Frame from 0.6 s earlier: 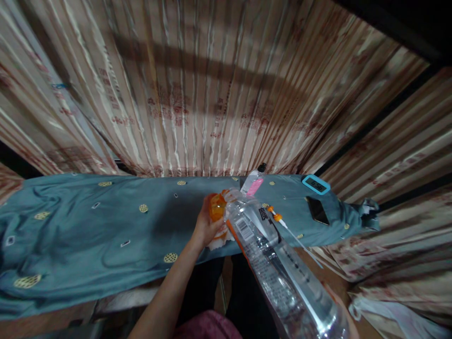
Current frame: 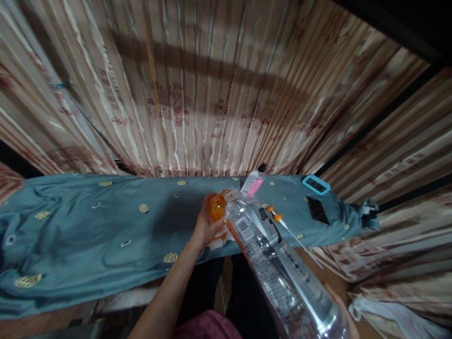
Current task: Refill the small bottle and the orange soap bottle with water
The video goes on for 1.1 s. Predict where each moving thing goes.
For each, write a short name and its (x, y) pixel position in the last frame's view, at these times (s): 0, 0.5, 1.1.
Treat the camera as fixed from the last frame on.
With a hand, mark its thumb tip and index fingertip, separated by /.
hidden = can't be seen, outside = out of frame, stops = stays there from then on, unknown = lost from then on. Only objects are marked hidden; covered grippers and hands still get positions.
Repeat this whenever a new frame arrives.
right hand: (304, 280)/(289, 285) (306, 285)/(300, 293) (314, 287)/(308, 294)

